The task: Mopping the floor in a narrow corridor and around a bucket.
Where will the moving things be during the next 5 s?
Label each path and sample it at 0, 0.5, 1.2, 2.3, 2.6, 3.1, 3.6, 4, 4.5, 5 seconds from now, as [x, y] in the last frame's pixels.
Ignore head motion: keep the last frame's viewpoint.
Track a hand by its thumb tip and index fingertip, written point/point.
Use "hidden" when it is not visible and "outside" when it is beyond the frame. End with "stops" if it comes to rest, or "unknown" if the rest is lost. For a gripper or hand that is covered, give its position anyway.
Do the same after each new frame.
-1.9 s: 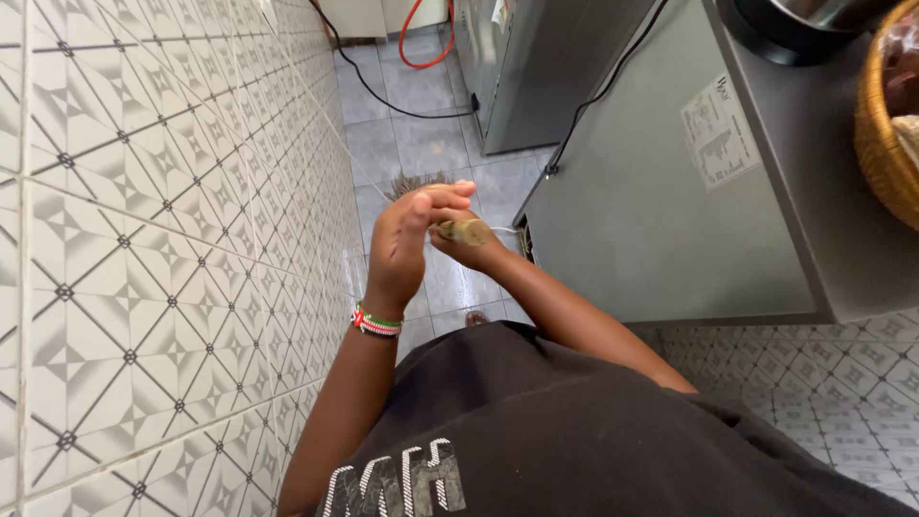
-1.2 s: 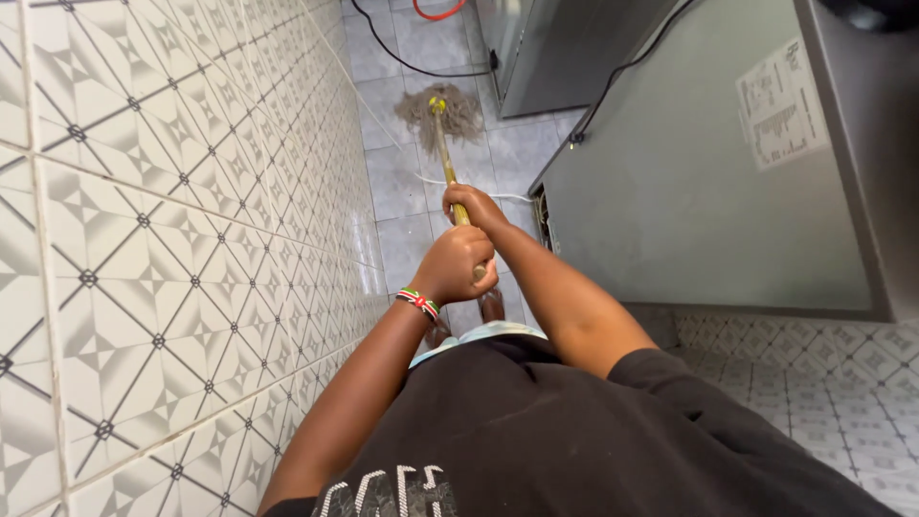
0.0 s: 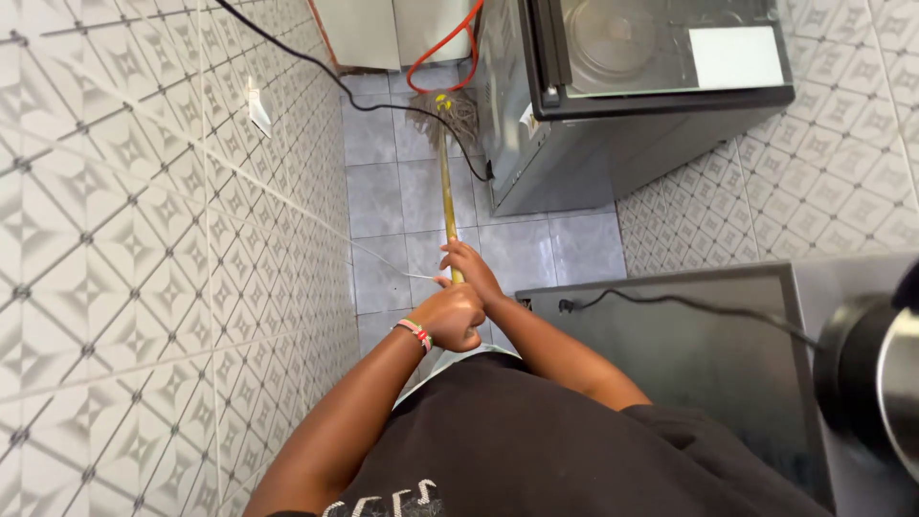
string mop with yellow handle: [448, 205] [412, 182] [365, 234] [389, 255] [401, 215] [385, 275] [356, 282] [391, 286] [386, 306] [408, 248]
left hand: [466, 334]/[459, 327] [464, 306]/[461, 299] [344, 305]/[344, 314] [298, 346]/[304, 357] [297, 263]/[301, 278] [372, 329]/[371, 328] [327, 375]/[322, 374] [317, 399]/[324, 403] [280, 396]/[280, 410] [421, 361]/[411, 357]
right hand: [439, 278]/[444, 265] [420, 253]/[418, 231] [338, 283]/[351, 270] [342, 289]/[345, 281] [339, 238]/[351, 234] [351, 275]/[365, 274] [322, 309]/[327, 297] [355, 324]/[360, 317] [329, 317]/[339, 311] [396, 270]/[400, 268]

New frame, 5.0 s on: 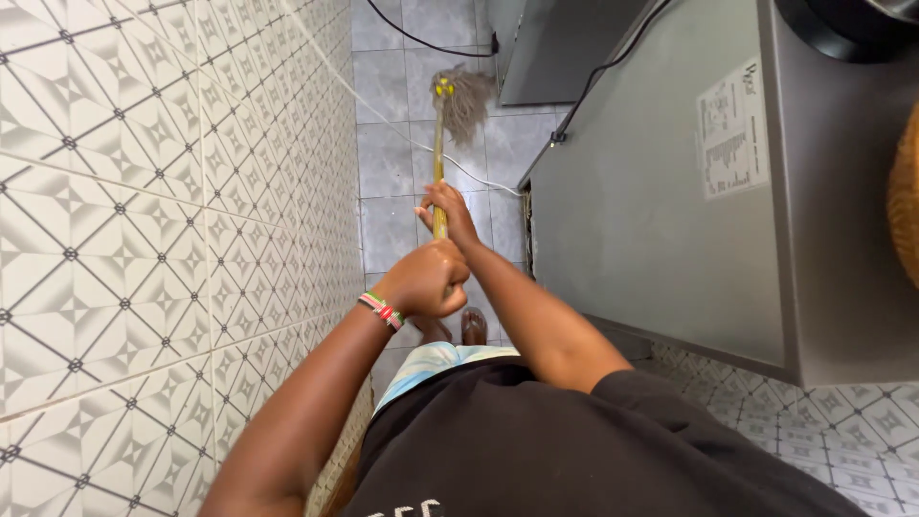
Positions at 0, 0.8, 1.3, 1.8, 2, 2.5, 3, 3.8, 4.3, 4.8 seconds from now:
string mop with yellow handle: [438, 169] [385, 208] [381, 206] [373, 263] [351, 355] outside [302, 400] [307, 426] [355, 324] [378, 401]
left hand: [455, 292]/[443, 287] [364, 256]/[367, 266] [371, 348]/[370, 349] outside outside outside outside outside [301, 485]/[311, 483] outside
right hand: [419, 207]/[424, 203] [354, 241]/[365, 238] [324, 241]/[341, 233] [303, 289]/[327, 279] [267, 361]/[295, 344] [252, 505]/[279, 484] [254, 404]/[272, 388] [272, 468]/[282, 451] [349, 369]/[352, 356] [326, 415]/[335, 400]

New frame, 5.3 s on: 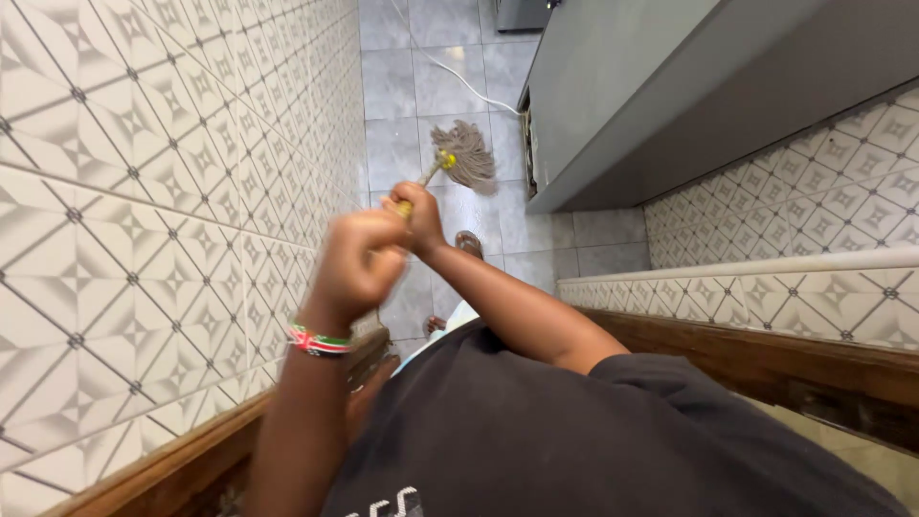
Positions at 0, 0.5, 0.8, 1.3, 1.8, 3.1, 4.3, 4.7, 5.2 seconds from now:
string mop with yellow handle: [424, 182] [386, 194] [403, 210] [472, 202] [533, 244] [418, 353] [531, 300] [596, 269] [576, 275]
left hand: [393, 250]/[397, 247] [389, 276]/[387, 277] [272, 310]/[297, 328] [409, 301]/[415, 309] [469, 337]/[461, 354] outside [346, 363]/[361, 380] [491, 273]/[489, 293] [501, 223]/[478, 249]
right hand: [383, 201]/[398, 206] [355, 238]/[367, 232] [340, 275]/[346, 267] [421, 255]/[426, 247] [444, 271]/[458, 273] [354, 458]/[345, 437] [457, 332]/[462, 329] [529, 268]/[536, 268] [501, 236]/[513, 240]

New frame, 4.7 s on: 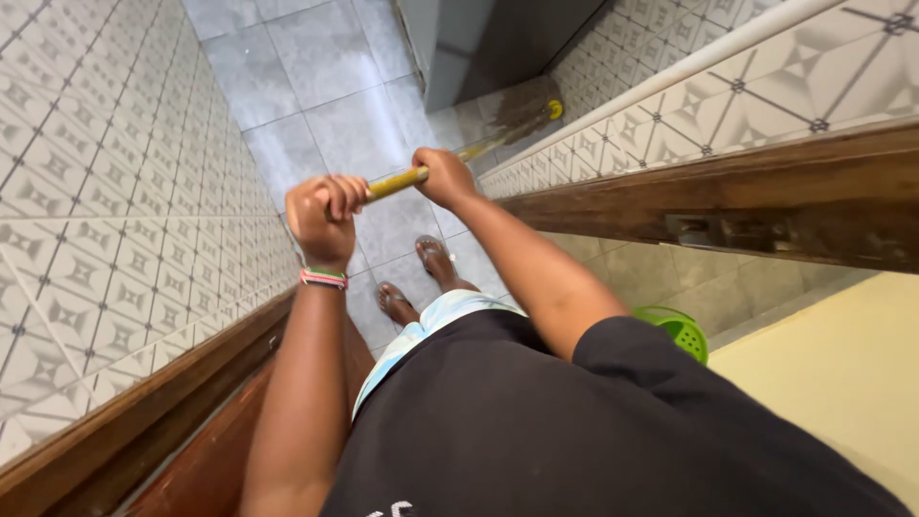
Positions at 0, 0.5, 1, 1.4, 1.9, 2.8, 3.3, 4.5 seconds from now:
string mop with yellow handle: [465, 155] [418, 167] [316, 225] [279, 325] [401, 432] [486, 392] [531, 515] outside
left hand: [318, 192]/[330, 215] [219, 120]/[217, 165] [230, 300]/[241, 326] [215, 462]/[250, 475] outside outside outside outside
right hand: [407, 174]/[416, 171] [345, 143]/[359, 145] [256, 208]/[257, 197] [231, 332]/[233, 318] [348, 510]/[335, 493] [413, 424]/[425, 410] [439, 478]/[454, 465] outside

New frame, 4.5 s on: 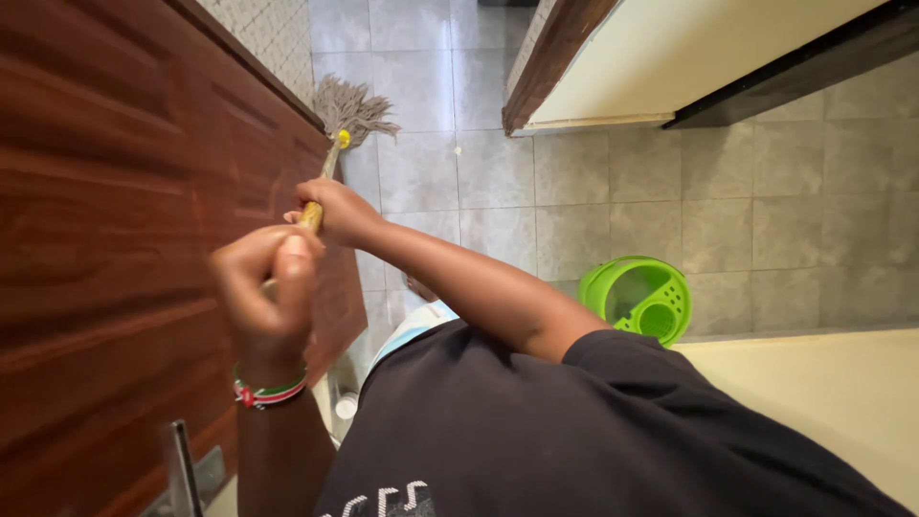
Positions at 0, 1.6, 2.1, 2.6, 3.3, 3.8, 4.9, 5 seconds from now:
string mop with yellow handle: [326, 175] [563, 196] [640, 191] [657, 275] [847, 401] [885, 440] outside outside
left hand: [305, 246]/[311, 272] [331, 32]/[332, 70] unknown
right hand: [286, 216]/[307, 210] [491, 158]/[496, 162] [553, 87]/[562, 120] [625, 199]/[638, 215] [780, 327]/[803, 326] [879, 441]/[887, 393] outside outside

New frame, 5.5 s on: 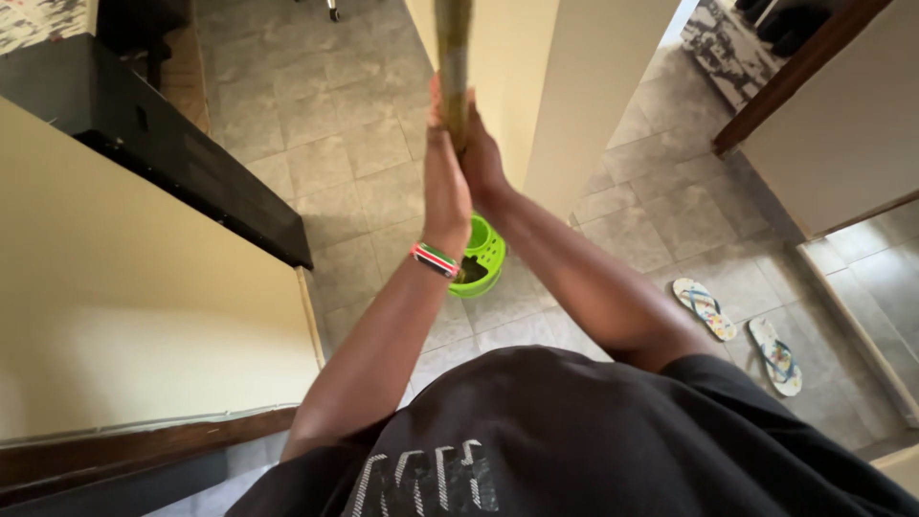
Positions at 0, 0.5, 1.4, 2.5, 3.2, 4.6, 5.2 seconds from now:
string mop with yellow handle: [457, 151] [439, 163] [473, 153] [440, 187] [451, 182] [484, 191] [475, 174]
left hand: [424, 118]/[446, 92] [391, 99]/[408, 63] [443, 130]/[453, 105] [398, 140]/[409, 116] [415, 136]/[426, 109] [470, 175]/[476, 153] [475, 143]/[470, 112]
right hand: [469, 106]/[438, 95] [461, 160]/[444, 137] [477, 108]/[454, 114] [453, 156]/[435, 148] [459, 118]/[438, 130] [482, 167]/[466, 144] [475, 135]/[466, 128]

